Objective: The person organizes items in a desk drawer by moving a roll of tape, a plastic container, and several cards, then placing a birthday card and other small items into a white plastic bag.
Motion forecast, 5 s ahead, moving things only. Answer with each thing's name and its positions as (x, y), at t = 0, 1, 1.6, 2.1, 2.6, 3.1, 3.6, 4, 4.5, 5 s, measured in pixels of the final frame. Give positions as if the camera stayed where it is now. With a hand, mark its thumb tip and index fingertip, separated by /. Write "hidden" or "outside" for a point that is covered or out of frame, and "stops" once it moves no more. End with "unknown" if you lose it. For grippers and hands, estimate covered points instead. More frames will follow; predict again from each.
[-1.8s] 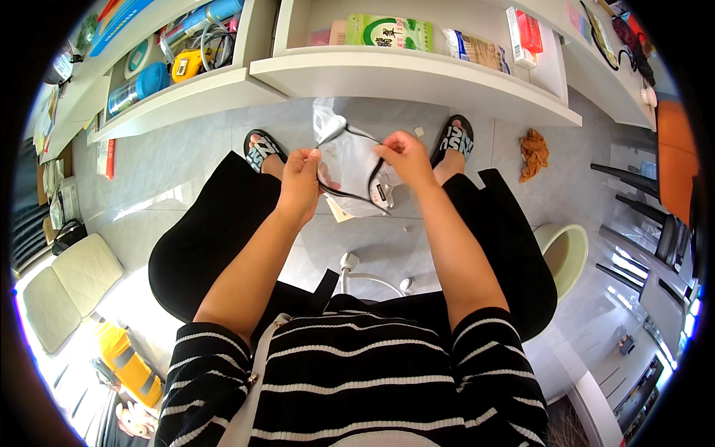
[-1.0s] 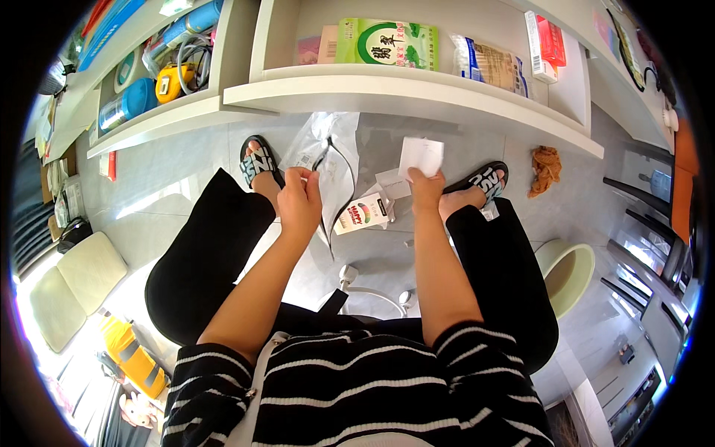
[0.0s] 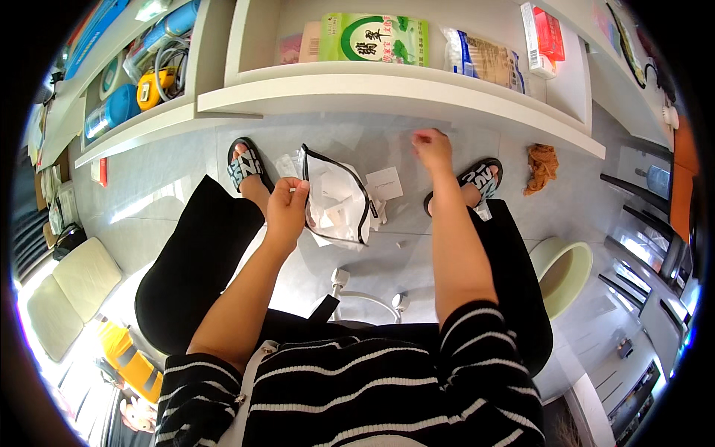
clear plastic bag with black zipper: (333, 199) (321, 201) (318, 198) (319, 197) (323, 210) (297, 201) (318, 201) (334, 207) (342, 201) (363, 188)
Happy Birthday card packet: (344, 221) (344, 221) (344, 221) (362, 211) (318, 207) (295, 202) (313, 196) (334, 210) (349, 201) (374, 200)
left hand: (303, 181)/(303, 185) (304, 187)/(297, 190) (297, 182)/(289, 186) (295, 185)/(287, 188) (303, 174)/(297, 179) (262, 184)/(260, 187) (298, 190)/(291, 195) (325, 195)/(320, 198) (331, 184)/(327, 186) (364, 155)/(357, 156)
right hand: (408, 139)/(413, 138) (388, 196)/(402, 178) (356, 180)/(373, 164) (365, 208)/(381, 201) (333, 190)/(354, 185) (366, 182)/(370, 178) (363, 163)/(363, 164) (408, 216)/(417, 215) (397, 228)/(402, 224) (497, 139)/(496, 136)

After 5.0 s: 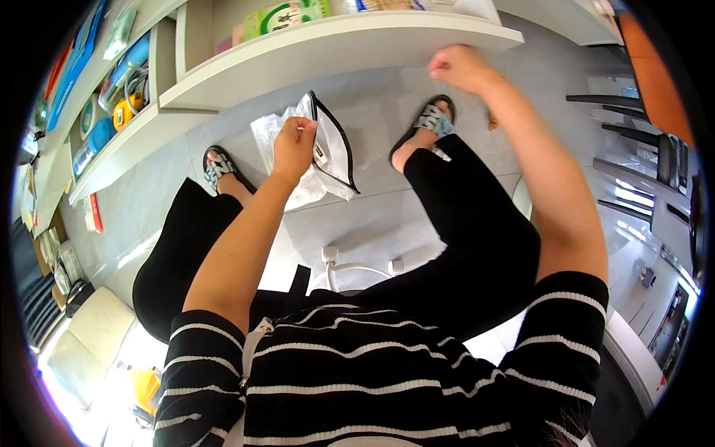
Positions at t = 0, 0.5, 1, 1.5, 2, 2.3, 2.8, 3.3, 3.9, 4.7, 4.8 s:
clear plastic bag with black zipper: (321, 154) (355, 130) (357, 127) (340, 136) (338, 140) (337, 137) (313, 142) (282, 191) (328, 223) (304, 178) (311, 167)
Happy Birthday card packet: (318, 149) (353, 125) (358, 122) (340, 128) hidden hidden hidden (312, 104) (302, 146) (254, 132) (241, 155)
crumpled clear plastic wrapper: hidden (435, 176) (444, 157) (445, 115) hidden hidden hidden hidden hidden hidden hidden
small white cap: hidden (444, 142) (444, 142) (441, 103) hidden hidden hidden hidden hidden hidden hidden
left hand: (313, 124)/(309, 128) (347, 105)/(345, 110) (348, 107)/(346, 112) (325, 113)/(325, 118) (320, 112)/(319, 117) (330, 125)/(329, 129) (293, 108)/(286, 104) (223, 91)/(259, 108) (317, 194)/(324, 170) (310, 154)/(304, 145) (309, 149)/(301, 143)
right hand: (432, 75)/(431, 73) (428, 170)/(464, 163) (432, 159)/(446, 151) (434, 114)/(443, 104) (310, 132)/(306, 134) (352, 130)/(355, 130) (315, 118)/(324, 110) (385, 20)/(377, 40) (293, 21)/(311, 31) (283, 59)/(241, 50) (251, 173)/(206, 168)

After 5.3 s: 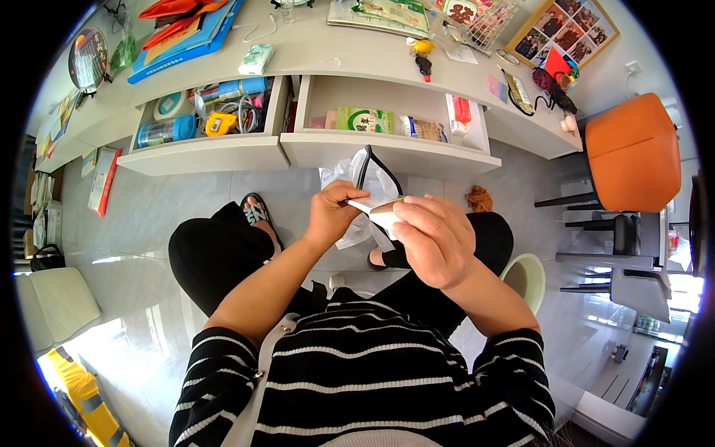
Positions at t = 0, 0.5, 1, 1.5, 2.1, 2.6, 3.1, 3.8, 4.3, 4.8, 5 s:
clear plastic bag with black zipper: (362, 188) (359, 186) (370, 218) (374, 233) (366, 194) (366, 192) (369, 196) (377, 243) (376, 252) stops
Happy Birthday card packet: (378, 211) (380, 205) (386, 191) (401, 187) (393, 200) (391, 201) (392, 206) (398, 185) (397, 191) (394, 184) (393, 183)
left hand: (363, 204)/(366, 195) (367, 205)/(365, 194) (374, 210)/(368, 203) (376, 214)/(369, 210) (368, 204)/(364, 194) (370, 205)/(367, 194) (374, 211)/(371, 199) (375, 204)/(371, 204) (380, 222)/(382, 210) stops
right hand: (397, 226)/(403, 220) (404, 217)/(410, 217) (420, 186)/(423, 179) (428, 156)/(427, 142) (426, 190)/(420, 184) (431, 206)/(434, 191) (430, 210)/(425, 198) (441, 164)/(431, 167) (435, 153)/(422, 165) (431, 141)/(419, 151) (429, 141)/(417, 150)

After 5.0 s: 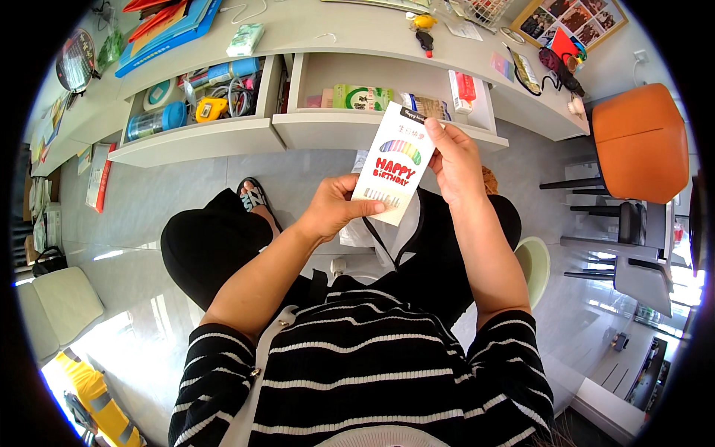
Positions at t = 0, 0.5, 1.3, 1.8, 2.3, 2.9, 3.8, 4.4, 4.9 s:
clear plastic bag with black zipper: (382, 235) (378, 232) (341, 163) (371, 210) (372, 207) (363, 189) (397, 191) (403, 184) (404, 187)
Happy Birthday card packet: (394, 165) (394, 159) (394, 166) (406, 146) (391, 155) (350, 107) (345, 102) stops
small yellow toy: (423, 20) (423, 20) (423, 20) (423, 20) (423, 20) (423, 20) (423, 20) (422, 8) (425, 42)
left hand: (383, 207)/(385, 188) (381, 198)/(383, 184) (391, 213)/(372, 186) (362, 173)/(368, 177) (346, 164)/(354, 175) (355, 166)/(357, 174) (406, 165)/(407, 164) (417, 174)/(418, 174) (417, 166)/(420, 168)
right hand: (433, 119)/(420, 129) (417, 136)/(406, 137) (413, 146)/(407, 139) (435, 135)/(429, 129) (438, 132)/(433, 138) (390, 107)/(399, 106) (429, 53)/(429, 54) (426, 18)/(422, 3) (435, 51)/(432, 31)

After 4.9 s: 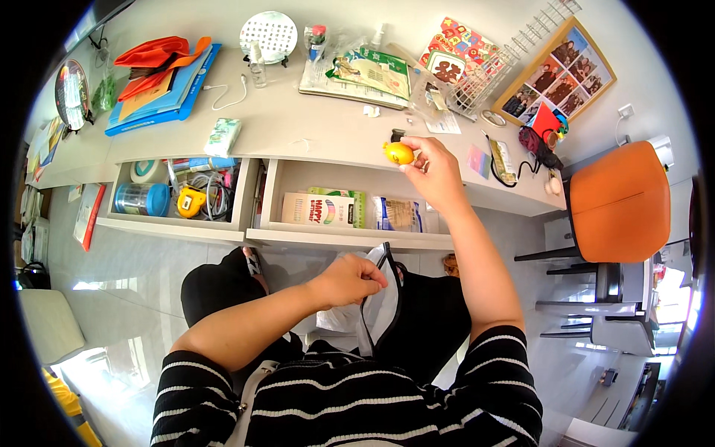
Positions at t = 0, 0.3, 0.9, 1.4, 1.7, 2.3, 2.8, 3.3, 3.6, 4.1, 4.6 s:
clear plastic bag with black zipper: (366, 306) (367, 309) (363, 306) (360, 314) (352, 314) (347, 312) (343, 315) (334, 314) (338, 312) (333, 311) (319, 291)
small yellow toy: (399, 153) (419, 162) (433, 148) stops
small black item with red tip: (398, 136) (398, 136) (400, 145) (397, 128) (419, 127) (460, 139) stops
left hand: (380, 288)/(383, 287) (380, 293)/(383, 290) (375, 292)/(379, 290) (378, 293)/(381, 289) (376, 288)/(381, 286) (358, 293)/(362, 293) (356, 296)/(357, 296) (348, 295)/(352, 296) (349, 292)/(352, 293) (348, 296)/(349, 296) (306, 249)/(313, 247)
right hand: (408, 164)/(407, 141) (421, 166)/(426, 151) (409, 152)/(418, 145) (408, 122)/(413, 121) (426, 114)/(429, 113) (467, 124)/(469, 123) (413, 118)/(413, 117) (421, 101)/(420, 102) (412, 114)/(412, 116) (395, 132)/(395, 127) (378, 129)/(385, 129)

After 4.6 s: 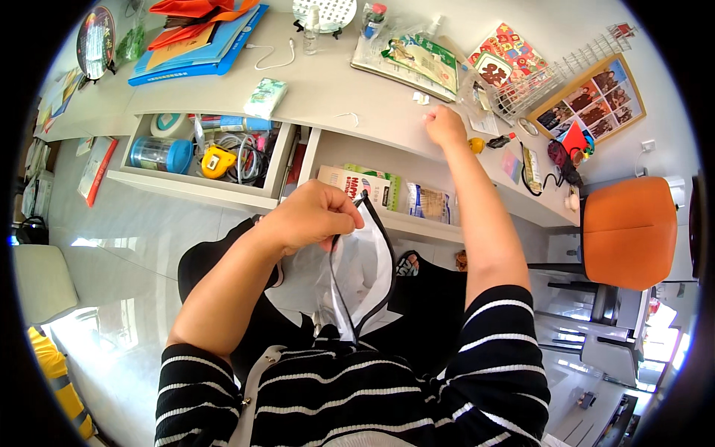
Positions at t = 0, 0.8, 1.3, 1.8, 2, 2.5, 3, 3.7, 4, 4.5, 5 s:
clear plastic bag with black zipper: (357, 272) (334, 253) (341, 246) (349, 240) (356, 243) (365, 214) (365, 212) (358, 234) (360, 224) (357, 229) (355, 232)
small crumpled white wrapper: (421, 98) (421, 98) (421, 98) (403, 118) hidden hidden hidden hidden hidden hidden hidden
thin white plastic strip: (350, 116) (348, 123) (378, 150) hidden hidden hidden hidden hidden hidden hidden hidden
green and cream snack packet: (422, 60) (422, 60) (422, 60) (422, 60) (422, 60) (422, 60) (422, 60) (422, 60) (419, 57) (402, 53) (394, 97)
left hand: (350, 226)/(356, 225) (331, 175)/(329, 171) (340, 168)/(338, 165) (352, 163)/(350, 158) (358, 162)/(357, 159) (350, 125)/(350, 123) (352, 138)/(352, 135) (359, 149)/(359, 145) (358, 153)/(358, 148) (363, 159)/(369, 156) (359, 169)/(365, 167)
right hand: (419, 117)/(425, 117) (348, 119)/(357, 117) (382, 160)/(382, 159) (404, 120)/(398, 120) (382, 204)/(374, 196) (429, 58)/(429, 56) (441, 64)/(439, 66) (377, 196)/(366, 188) (420, 73)/(419, 61) (429, 60)/(417, 50) (406, 99)/(402, 96)

